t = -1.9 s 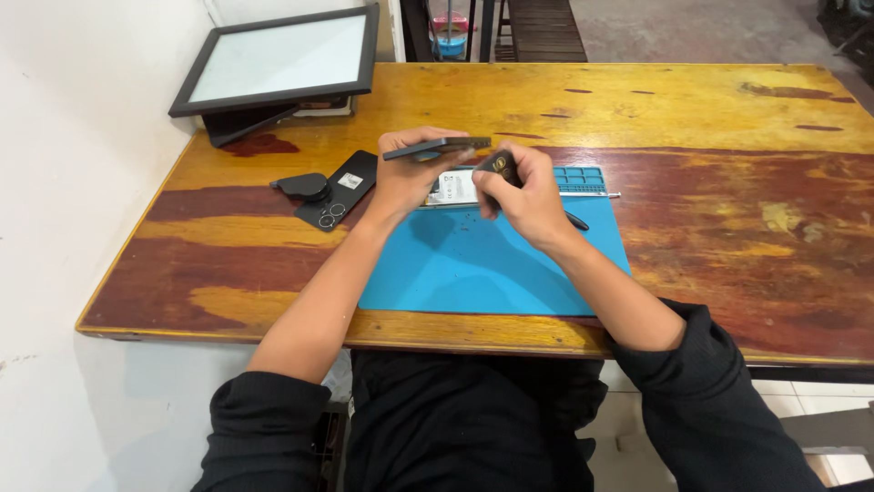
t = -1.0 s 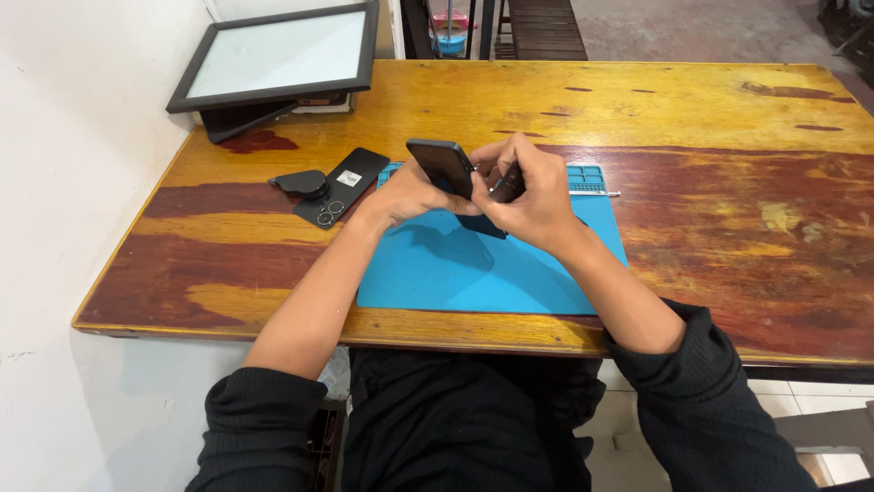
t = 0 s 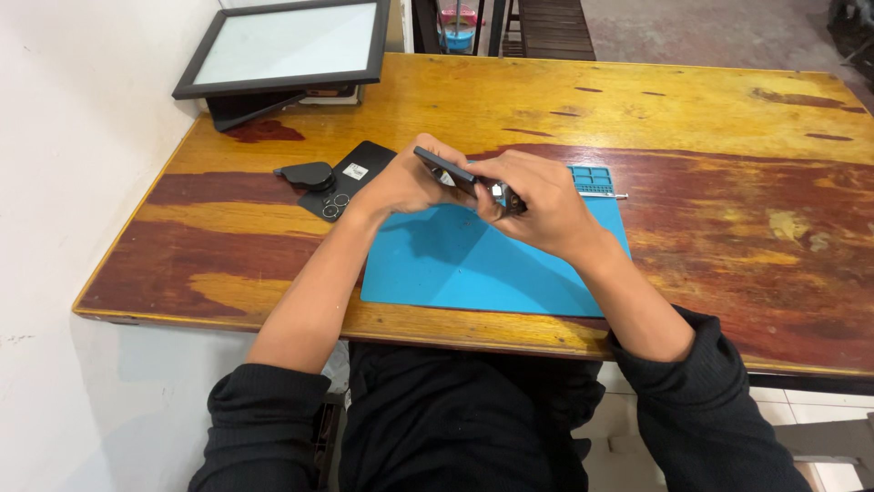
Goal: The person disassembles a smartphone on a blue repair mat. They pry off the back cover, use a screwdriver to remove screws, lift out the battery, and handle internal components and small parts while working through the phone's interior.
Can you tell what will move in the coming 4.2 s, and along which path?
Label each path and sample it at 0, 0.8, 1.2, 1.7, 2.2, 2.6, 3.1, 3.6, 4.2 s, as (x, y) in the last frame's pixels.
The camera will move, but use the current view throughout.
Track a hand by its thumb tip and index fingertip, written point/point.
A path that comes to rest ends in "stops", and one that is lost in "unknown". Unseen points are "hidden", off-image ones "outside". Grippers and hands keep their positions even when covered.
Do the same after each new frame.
opened black smartphone: (452, 171) (449, 170) (447, 169) (482, 123) (455, 137) (451, 138) (441, 140) (440, 141) (447, 139)
black pry card: (513, 200) (521, 188) (514, 181) (509, 145) (488, 153) (485, 155) (476, 156) stops
left hand: (473, 203)/(472, 189) (474, 202)/(479, 187) (469, 209)/(466, 185) (389, 107)/(342, 114) (439, 287)/(362, 338) (408, 284)/(362, 345) (362, 319)/(343, 364) (388, 337)/(365, 378) (401, 118)/(365, 152)
right hand: (476, 186)/(471, 167) (479, 189)/(491, 163) (487, 218)/(487, 188) (485, 166)/(488, 158) (469, 172)/(480, 154) (468, 174)/(480, 154) (459, 176)/(470, 154) stops

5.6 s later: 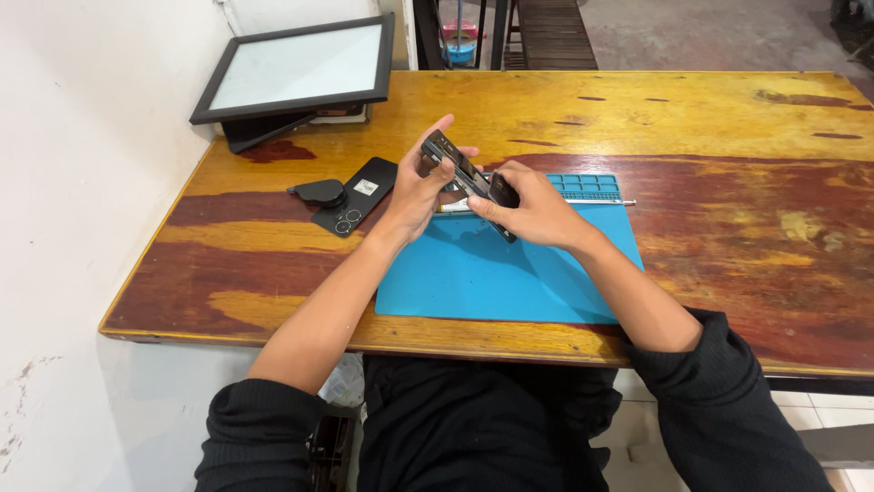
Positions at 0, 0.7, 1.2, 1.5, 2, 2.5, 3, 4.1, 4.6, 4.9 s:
opened black smartphone: (467, 182) (472, 178) (459, 189) (462, 209) (460, 210) (433, 216) (435, 215) (409, 226) stops
black pry card: (503, 190) (510, 182) (531, 157) (533, 158) (532, 159) (579, 206) hidden (593, 211) stops
silver precision screwdriver: hidden hidden hidden hidden hidden (565, 221) (569, 222) (486, 206) stops
left hand: (450, 162)/(449, 116) (453, 145)/(449, 105) (430, 118)/(482, 119) (462, 130)/(516, 158) (462, 135)/(513, 171) (439, 139)/(474, 173) (457, 159)/(476, 179) (434, 193)/(454, 186) (428, 212)/(455, 185) (431, 212)/(457, 185)
right hand: (468, 205)/(492, 204) (476, 192)/(503, 192) (502, 148)/(523, 154) (511, 153)/(519, 160) (506, 165)/(527, 160) (576, 198)/(589, 194) (563, 230)/(580, 214) (479, 208)/(490, 203) stops

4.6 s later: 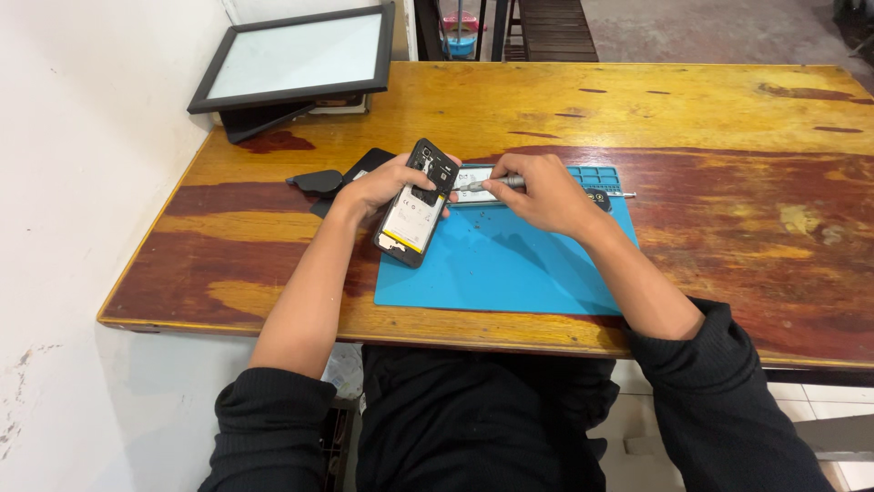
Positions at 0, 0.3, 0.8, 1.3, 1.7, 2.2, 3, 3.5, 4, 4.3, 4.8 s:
opened black smartphone: (417, 202) (417, 201) (424, 198) (438, 196) (439, 194) (454, 192) (449, 193) (459, 192) (497, 175) (495, 178) (486, 181)
silver precision screwdriver: (493, 183) (492, 185) (494, 179) (508, 180) (509, 177) (526, 176) (523, 178) (519, 145) (524, 142) (522, 141) (505, 143)
left hand: (431, 188)/(458, 162) (434, 188)/(460, 162) (439, 185)/(465, 160) (453, 183)/(481, 159) (455, 175)/(484, 158) (475, 167)/(498, 156) (476, 157)/(494, 160) (462, 113)/(500, 147) (463, 107)/(496, 124) (460, 112)/(496, 125) (447, 114)/(494, 131)
right hand: (486, 185)/(496, 182) (480, 184)/(493, 182) (484, 186)/(496, 175) (495, 193)/(501, 160) (509, 186)/(513, 142) (525, 180)/(532, 146) (521, 188)/(527, 176) (502, 180)/(532, 182) (492, 198)/(529, 169) (499, 196)/(523, 163) (482, 203)/(515, 167)

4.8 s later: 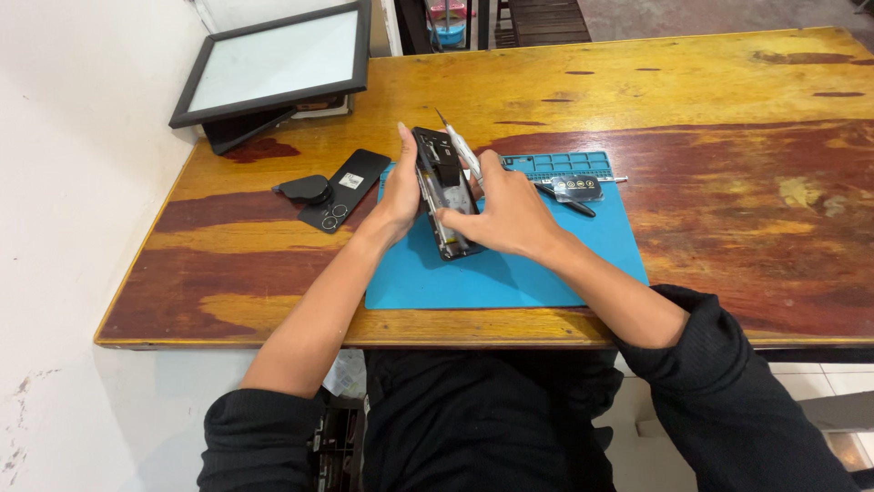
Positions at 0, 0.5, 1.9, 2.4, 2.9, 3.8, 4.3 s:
opened black smartphone: (447, 193) (422, 220) (419, 241) (415, 235) (397, 227) stops
silver precision screwdriver: (463, 152) (497, 137) (470, 158) (470, 153) (461, 157) (493, 152) (479, 185)
left hand: (399, 126)/(454, 138) (445, 139)/(462, 188) (454, 173)/(464, 214) (444, 169)/(461, 210) (422, 177)/(450, 194) (403, 220)/(445, 188) (407, 220)/(448, 185)
right hand: (441, 218)/(476, 176) (463, 173)/(495, 170) (463, 176)/(467, 187) (461, 168)/(477, 187) (466, 157)/(482, 181) (491, 152)/(507, 165) (474, 189)/(501, 191)

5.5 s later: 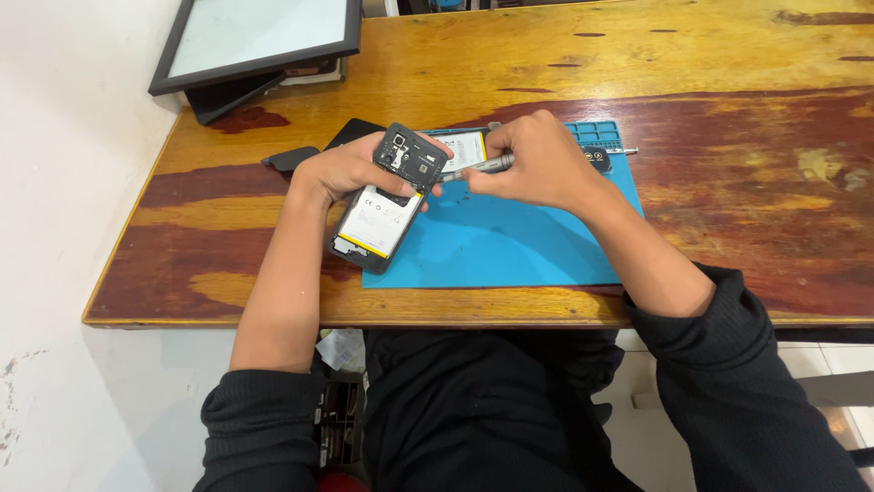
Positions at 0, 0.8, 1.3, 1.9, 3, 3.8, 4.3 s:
opened black smartphone: (388, 198) (388, 204) (403, 203) (404, 202) (432, 173) (441, 174) (441, 182)
silver precision screwdriver: (481, 168) (473, 178) (484, 183) (485, 176) (489, 110) (488, 114) (491, 106)
left hand: (407, 199)/(447, 152) (407, 196)/(442, 160) (425, 129)/(455, 165) (432, 123)/(450, 168) (431, 102)/(438, 97) (437, 99)/(444, 94) (443, 112)/(450, 109)
right hand: (473, 177)/(495, 165) (461, 188)/(489, 177) (470, 183)/(490, 156) (494, 190)/(491, 174) (461, 148)/(485, 141) (468, 150)/(489, 144) (464, 163)/(468, 119)

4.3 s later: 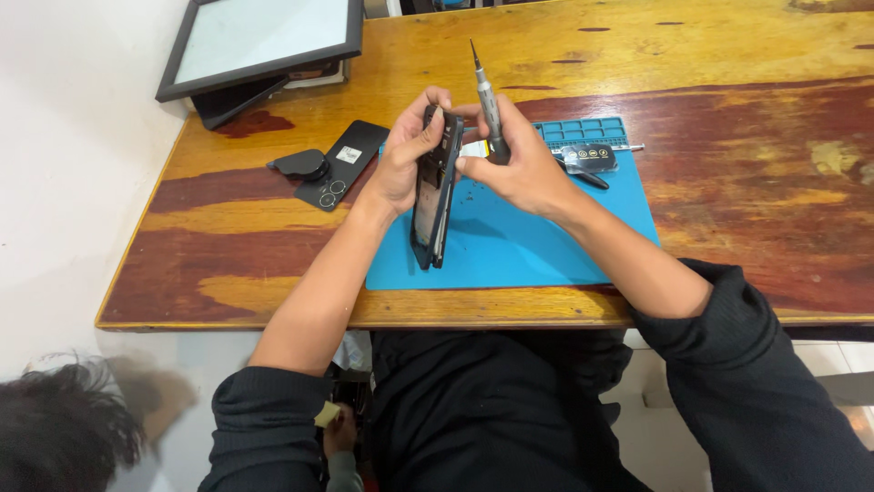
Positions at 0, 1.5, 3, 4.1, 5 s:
right hand: (461, 166)/(465, 120) (467, 139)/(493, 126) (469, 140)/(495, 127) (475, 133)/(492, 130) (457, 141)/(473, 136)

